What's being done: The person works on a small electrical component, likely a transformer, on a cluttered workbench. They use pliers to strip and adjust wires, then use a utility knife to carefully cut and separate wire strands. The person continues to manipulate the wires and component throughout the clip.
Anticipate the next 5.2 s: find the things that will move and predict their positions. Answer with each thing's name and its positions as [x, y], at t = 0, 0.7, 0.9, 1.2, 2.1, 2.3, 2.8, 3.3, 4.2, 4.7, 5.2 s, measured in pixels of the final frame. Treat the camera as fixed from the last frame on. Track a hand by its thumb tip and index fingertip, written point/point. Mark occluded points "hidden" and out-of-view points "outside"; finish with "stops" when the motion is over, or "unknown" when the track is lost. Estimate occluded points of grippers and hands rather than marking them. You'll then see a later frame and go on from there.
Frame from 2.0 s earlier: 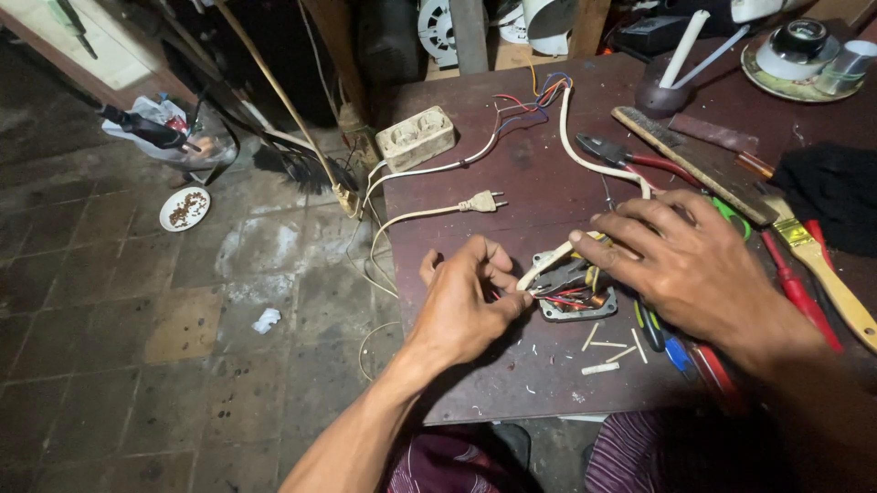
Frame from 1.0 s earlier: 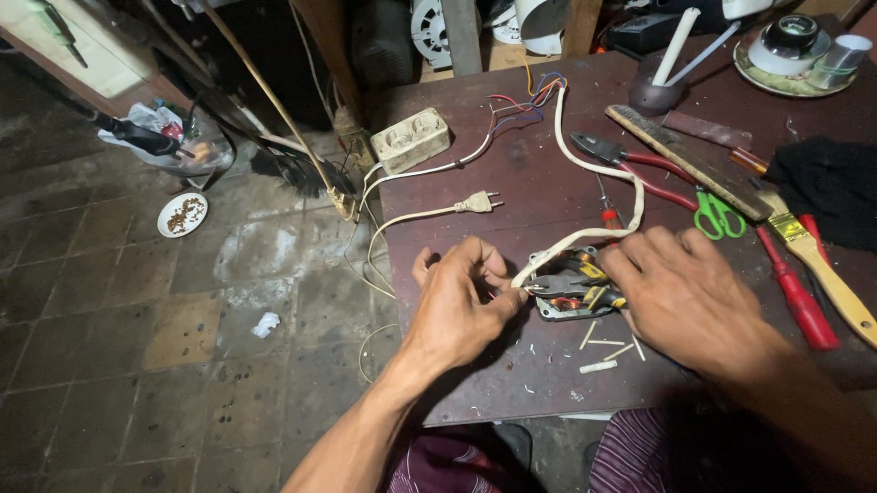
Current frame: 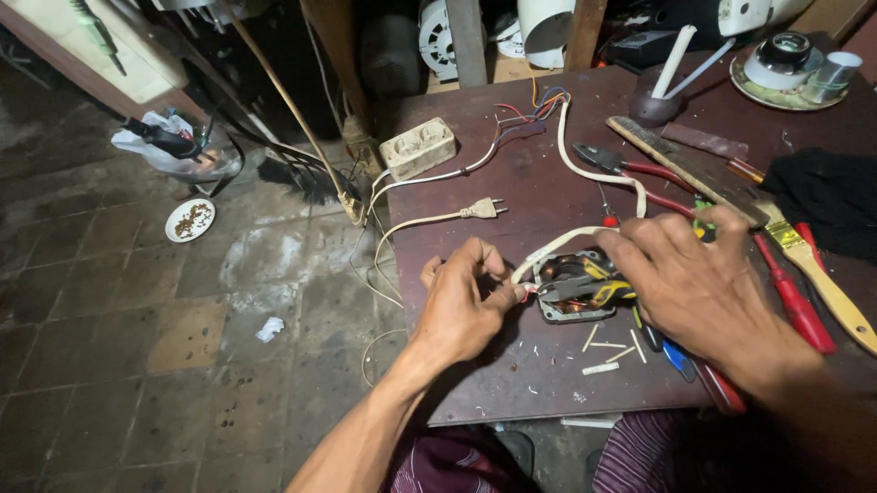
yellow and black cutting pliers: [586, 285] [577, 268] [567, 266] [566, 265] [573, 265] [569, 263] [559, 269] [579, 260] [572, 261] [582, 266] [578, 285]
white sleeved wire bundle: [639, 188] [637, 183] [610, 181] [592, 177] [593, 178] [579, 171] [572, 165] [601, 177] [572, 161] [592, 178] [640, 189]
right hand: [654, 271]/[602, 233] [638, 238]/[567, 209] [608, 228]/[550, 208] [576, 219]/[556, 218] [582, 228]/[593, 228] [574, 213]/[574, 219] [561, 223]/[574, 227] [601, 198]/[613, 222] [583, 220]/[587, 228] [598, 235]/[595, 227] [597, 230]/[612, 254]

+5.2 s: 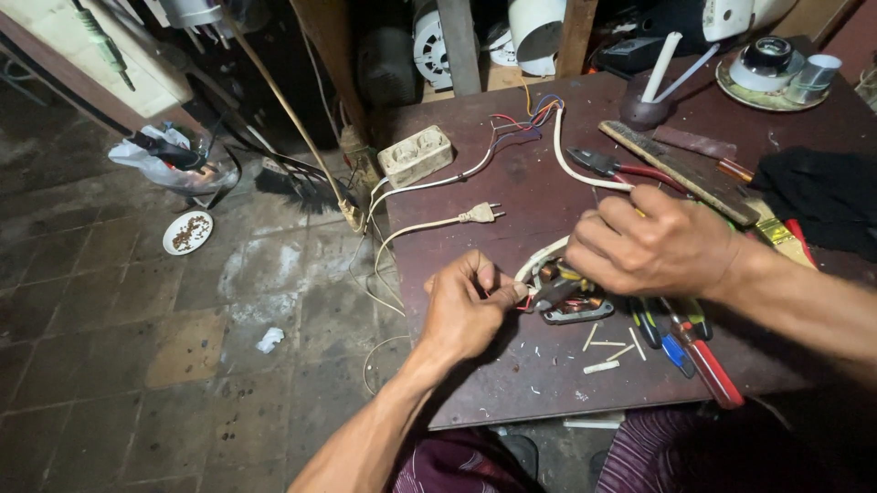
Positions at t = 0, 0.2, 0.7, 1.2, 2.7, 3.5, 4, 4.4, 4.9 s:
yellow and black cutting pliers: [569, 281] [576, 274] [721, 258] [706, 292] stops
white sleeved wire bundle: [626, 188] [623, 187] [642, 196] [639, 196] [632, 200] stops
small black capacitor with wires: hidden hidden hidden hidden [500, 330] hidden hidden hidden [509, 310]
left hand: [523, 292]/[487, 293] [522, 292]/[490, 295] [529, 292]/[503, 292] [529, 288]/[502, 289] [500, 297]/[508, 284] [507, 329]/[509, 324] [533, 328]/[533, 314] [522, 314]/[524, 311] [571, 383]/[582, 335]
right hand: [586, 227]/[602, 251] [602, 220]/[600, 227] [692, 274]/[744, 259] [672, 263]/[689, 246] [564, 365]/[587, 370] [539, 367]/[529, 333] [533, 355]/[533, 336] [531, 379]/[527, 363] [555, 403]/[564, 373]

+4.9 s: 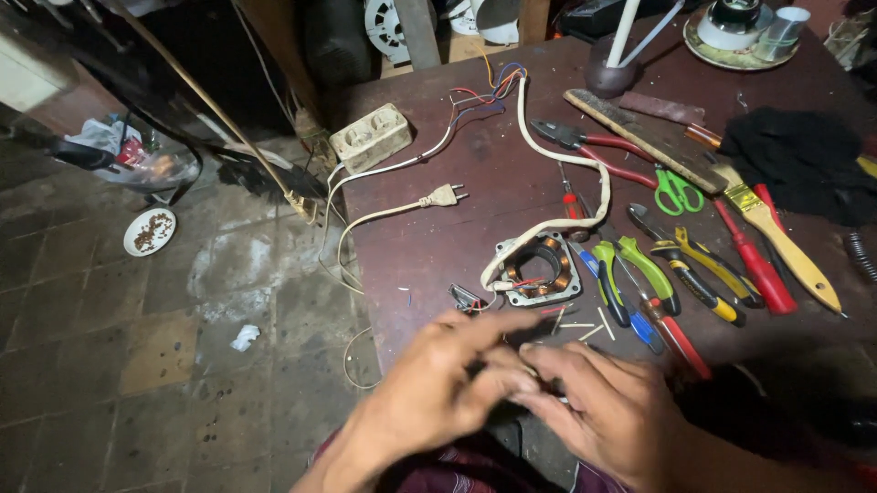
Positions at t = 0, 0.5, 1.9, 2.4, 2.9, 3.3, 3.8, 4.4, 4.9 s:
small black capacitor with wires: [466, 299] hidden [439, 284] [446, 291] [455, 315] [458, 321] [459, 299] [446, 330] hidden
left hand: [533, 372]/[543, 321] [496, 324]/[484, 304] [423, 299]/[436, 266] [434, 312]/[452, 265] [444, 316]/[454, 297] [451, 309]/[460, 315] [453, 291]/[459, 273] [441, 332]/[460, 316] [483, 301]/[486, 289]
right hand: [521, 391]/[528, 360] [555, 370]/[549, 341] [550, 323]/[551, 324] [551, 324]/[554, 324] [567, 307]/[568, 307] [571, 302]/[574, 298] [572, 308]/[576, 303] [556, 300]/[545, 283] [545, 310]/[541, 295]

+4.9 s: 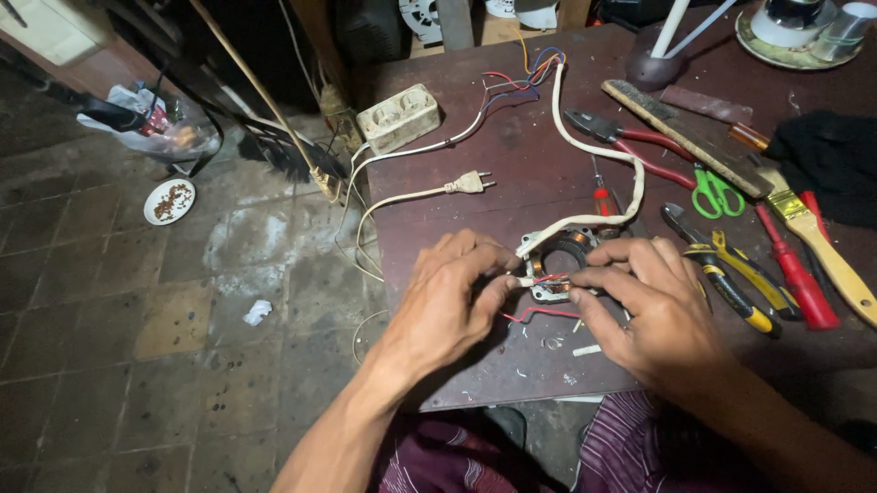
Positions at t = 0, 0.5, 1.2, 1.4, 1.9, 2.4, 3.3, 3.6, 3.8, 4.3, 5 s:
white sleeved wire bundle: [639, 163] [640, 163] [640, 148] [641, 143] [641, 136] [640, 136] [638, 137] [637, 136] [639, 135] [639, 129] [636, 127]
left hand: [514, 280]/[517, 269] [515, 263]/[510, 255] [503, 250]/[485, 259] [501, 251]/[482, 259] [498, 251]/[475, 257] [497, 252]/[478, 258] [497, 254]/[485, 259] [491, 250]/[480, 257] [491, 251]/[481, 254] [489, 252]/[481, 254] [483, 256]/[478, 254]
right hand: [575, 296]/[572, 280] [574, 288]/[573, 277] [641, 258]/[645, 246] [641, 287]/[639, 277] [611, 325]/[605, 313] [609, 317]/[609, 312] [578, 319]/[594, 229] [583, 316]/[575, 220] [584, 321]/[582, 229] [568, 320]/[599, 225] [572, 330]/[609, 243]

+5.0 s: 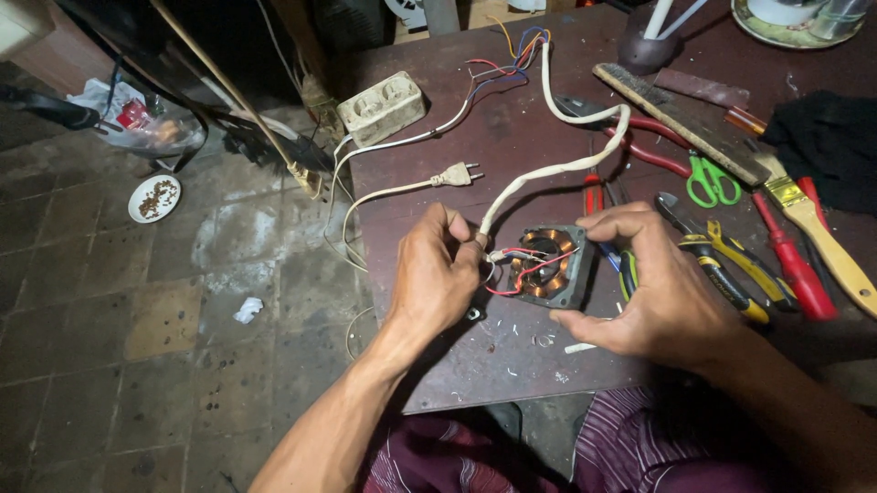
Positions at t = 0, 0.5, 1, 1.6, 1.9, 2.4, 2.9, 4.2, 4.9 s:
right hand: [562, 320]/[597, 231] [551, 318]/[595, 232] [546, 321]/[594, 231] [550, 318]/[600, 239] [558, 313]/[600, 231] [566, 302]/[609, 236] [590, 289]/[621, 250] [598, 284]/[624, 263] [598, 285]/[623, 265]

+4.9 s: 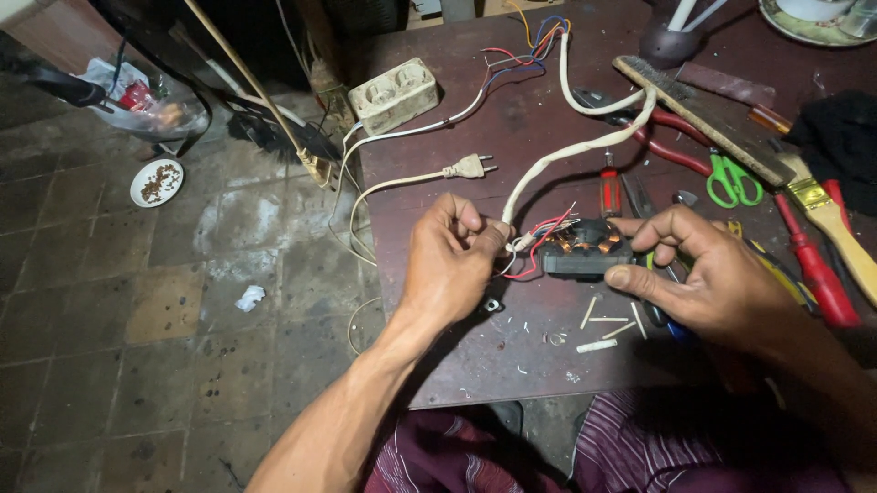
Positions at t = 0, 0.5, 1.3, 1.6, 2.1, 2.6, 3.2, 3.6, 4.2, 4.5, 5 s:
right hand: [618, 279]/[645, 259] [619, 279]/[644, 259] [624, 262]/[642, 245] [625, 253]/[640, 240] [623, 252]/[638, 239] [624, 249]/[639, 238] [621, 265]/[636, 240] [616, 286]/[649, 250] stops

